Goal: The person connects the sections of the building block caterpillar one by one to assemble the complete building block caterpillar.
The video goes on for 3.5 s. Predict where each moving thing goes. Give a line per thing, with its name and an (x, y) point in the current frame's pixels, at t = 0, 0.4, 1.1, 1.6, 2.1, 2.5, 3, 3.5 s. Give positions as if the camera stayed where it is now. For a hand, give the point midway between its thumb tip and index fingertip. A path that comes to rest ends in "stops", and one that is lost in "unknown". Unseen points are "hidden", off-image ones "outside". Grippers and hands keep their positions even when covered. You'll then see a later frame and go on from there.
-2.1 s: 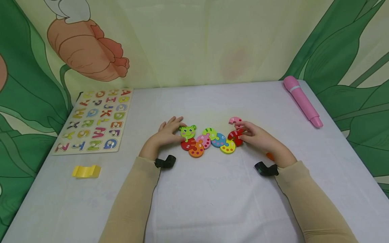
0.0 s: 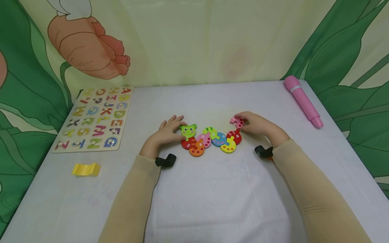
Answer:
pink caterpillar block with red dots: (237, 122) (242, 119) (240, 128) stops
orange caterpillar tail block: (275, 153) (275, 153) (275, 153) (275, 153) (277, 152) (272, 150) (251, 136) (249, 136)
right hand: (240, 123) (243, 120) (243, 128) (249, 129) (276, 150) (273, 150) (254, 136) (254, 135)

